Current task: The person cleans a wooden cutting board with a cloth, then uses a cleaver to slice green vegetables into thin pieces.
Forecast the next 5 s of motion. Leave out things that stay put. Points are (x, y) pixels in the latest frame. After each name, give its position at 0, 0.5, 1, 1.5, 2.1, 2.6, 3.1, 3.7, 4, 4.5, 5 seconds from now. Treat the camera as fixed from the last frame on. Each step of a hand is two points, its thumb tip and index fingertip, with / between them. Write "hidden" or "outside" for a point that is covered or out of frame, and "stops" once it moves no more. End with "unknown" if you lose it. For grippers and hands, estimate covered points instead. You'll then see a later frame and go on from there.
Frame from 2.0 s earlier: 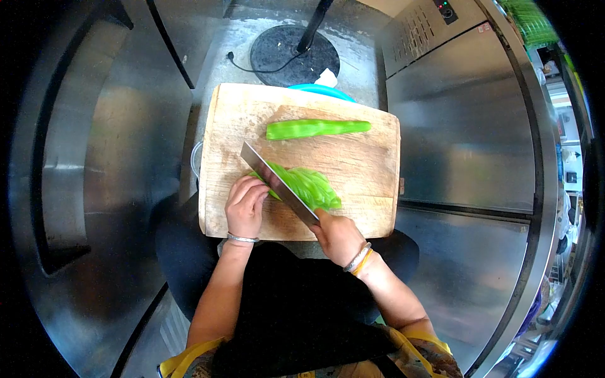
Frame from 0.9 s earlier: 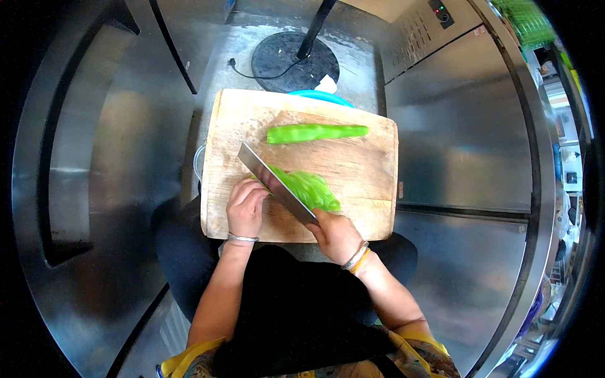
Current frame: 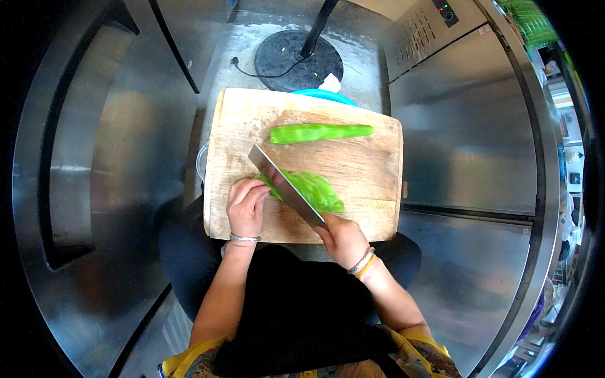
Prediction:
steel cleaver with wooden handle: (288, 187) (287, 190) (285, 190) (278, 186) (330, 188) (390, 186) (400, 184) (409, 190) (415, 193) (423, 191) (371, 195)
pile of green vegetable slices: (310, 191) (310, 191) (310, 191) (310, 191) (310, 191) (310, 191) (310, 191) (315, 197) (316, 194) (369, 165) (363, 162)
long peeled green vegetable stalk: (320, 132) (320, 132) (320, 132) (320, 132) (320, 132) (320, 132) (320, 132) (320, 132) (320, 132) (320, 132) (313, 115)
left hand: (265, 194)/(266, 188) (264, 193)/(264, 188) (263, 192)/(263, 189) (264, 192)/(263, 188) (262, 200)/(261, 187) (270, 189)/(264, 171) (266, 190)/(272, 172) (287, 193)/(296, 165) (304, 213)/(311, 172) (361, 181)/(363, 149) (296, 128)/(303, 106)
right hand: (318, 228)/(321, 220) (318, 231)/(324, 224) (317, 230)/(322, 223) (305, 227)/(310, 218) (341, 238)/(340, 230) (386, 218)/(384, 214) (392, 209)/(389, 203) (398, 213)/(395, 205) (403, 218)/(401, 209) (410, 214)/(407, 207) (379, 230)/(371, 229)

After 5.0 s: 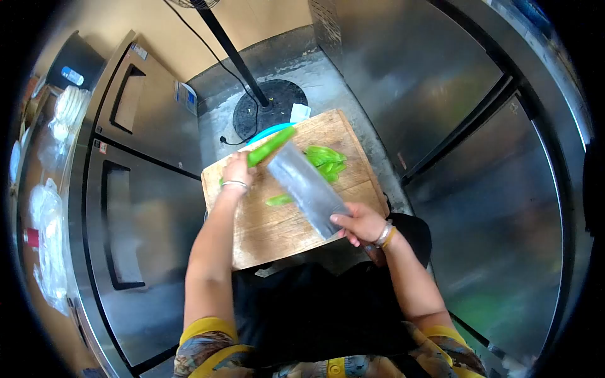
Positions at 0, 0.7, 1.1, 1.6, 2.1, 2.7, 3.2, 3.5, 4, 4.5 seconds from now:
steel cleaver with wooden handle: (308, 191) (299, 198) (299, 226) (304, 225) (306, 225) (276, 235) (279, 198) (326, 192) (274, 229) (278, 234)
long peeled green vegetable stalk: (258, 155) (257, 229) (261, 217) (247, 216) (253, 224) (252, 221) (240, 221) (240, 221) (246, 219) (251, 220)
left hand: (251, 171)/(247, 154) (242, 231)/(247, 220) (262, 223)/(241, 203) (247, 217)/(246, 200) (274, 240)/(273, 222) (279, 239)/(273, 231) (254, 222)/(271, 211) (266, 186)/(271, 178) (278, 239)/(273, 230) (276, 239)/(273, 231)
right hand: (332, 217)/(332, 219) (320, 230)/(326, 227) (321, 255)/(328, 248) (324, 257)/(325, 250) (329, 253)/(334, 247) (323, 257)/(312, 244) (303, 236)/(301, 231) (336, 233)/(334, 226) (322, 249)/(310, 234) (321, 255)/(312, 239)

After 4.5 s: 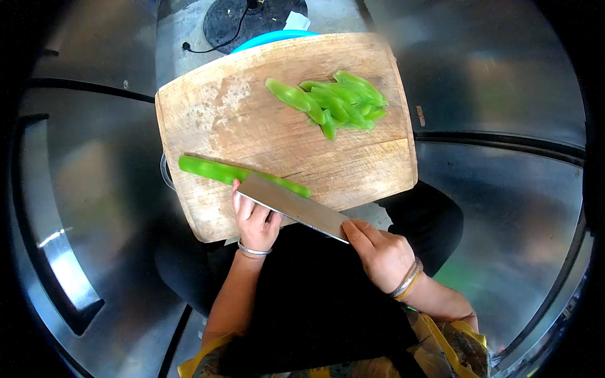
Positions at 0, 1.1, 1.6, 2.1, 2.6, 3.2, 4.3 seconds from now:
steel cleaver with wooden handle: (293, 207) (294, 205) (293, 202) (297, 198) (295, 205) (290, 178) (293, 195)
right hand: (361, 245)/(351, 223) (363, 240)/(353, 226) (361, 236)/(352, 226) (358, 235)/(352, 225) (362, 242)/(353, 233) (344, 219)/(341, 209) (351, 233)/(349, 227)

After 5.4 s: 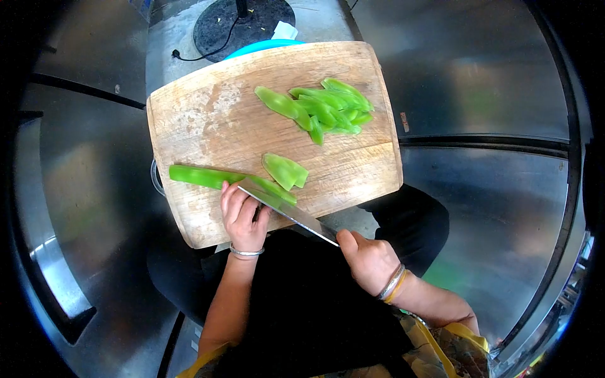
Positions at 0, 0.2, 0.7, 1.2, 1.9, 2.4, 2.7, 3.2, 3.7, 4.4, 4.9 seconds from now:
steel cleaver with wooden handle: (287, 210) (281, 205) (282, 181) (291, 195) (282, 212) (285, 209) (274, 196) (280, 197) (276, 200) (273, 198) (257, 185)
long peeled green vegetable stalk: (231, 180) (228, 180) (227, 182) (227, 182) (227, 181) (227, 180) (223, 180) (221, 181) stops
right hand: (351, 249)/(343, 238) (338, 239)/(337, 232) (335, 223)/(338, 215) (357, 228)/(349, 216) (348, 249)/(344, 242) (348, 245)/(345, 237) (333, 231)/(328, 221) (333, 235)/(336, 227) (330, 236)/(331, 228) (329, 237)/(331, 229) (312, 220)/(314, 210)

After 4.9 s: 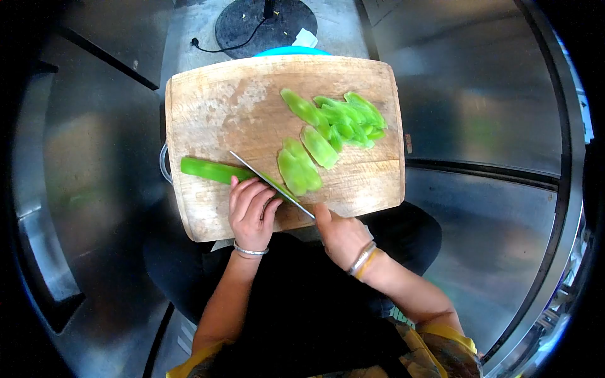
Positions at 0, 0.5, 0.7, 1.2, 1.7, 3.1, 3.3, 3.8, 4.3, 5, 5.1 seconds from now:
steel cleaver with wooden handle: (273, 185) (286, 192) (286, 195) (275, 174) (279, 194) (264, 186) (252, 174) (270, 191) (247, 171) (266, 189) (262, 188)
long peeled green vegetable stalk: (233, 175) (233, 176) (232, 176) (229, 176) (228, 176) (224, 176) stops
right hand: (323, 225)/(326, 216) (342, 238)/(338, 229) (343, 242)/(338, 231) (317, 218)/(320, 205) (333, 239)/(331, 230) (317, 228)/(318, 219) (302, 212)/(304, 202) (319, 235)/(322, 227) (298, 210)/(301, 201) (322, 233)/(318, 222) (313, 230)/(315, 220)

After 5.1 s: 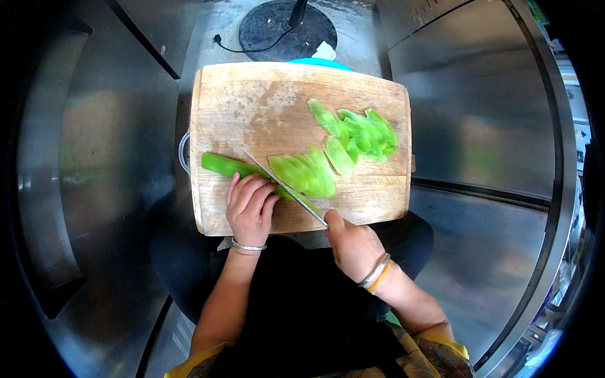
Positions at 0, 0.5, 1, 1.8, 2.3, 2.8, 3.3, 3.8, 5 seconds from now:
steel cleaver with wooden handle: (285, 188) (287, 162) (283, 189) (282, 183) (273, 179) (279, 175) (271, 182) (316, 134) (302, 188)
long peeled green vegetable stalk: (244, 172) (244, 173) (241, 171) (242, 172) (238, 170) (239, 171) (236, 171) (235, 172) (255, 180)
right hand: (330, 232)/(333, 223) (322, 213)/(327, 198) (337, 234)/(333, 223) (327, 229)/(331, 217) (316, 222)/(320, 211) (321, 223)/(327, 210) (318, 225)/(321, 214) (342, 178)/(347, 159) (349, 229)/(353, 221)

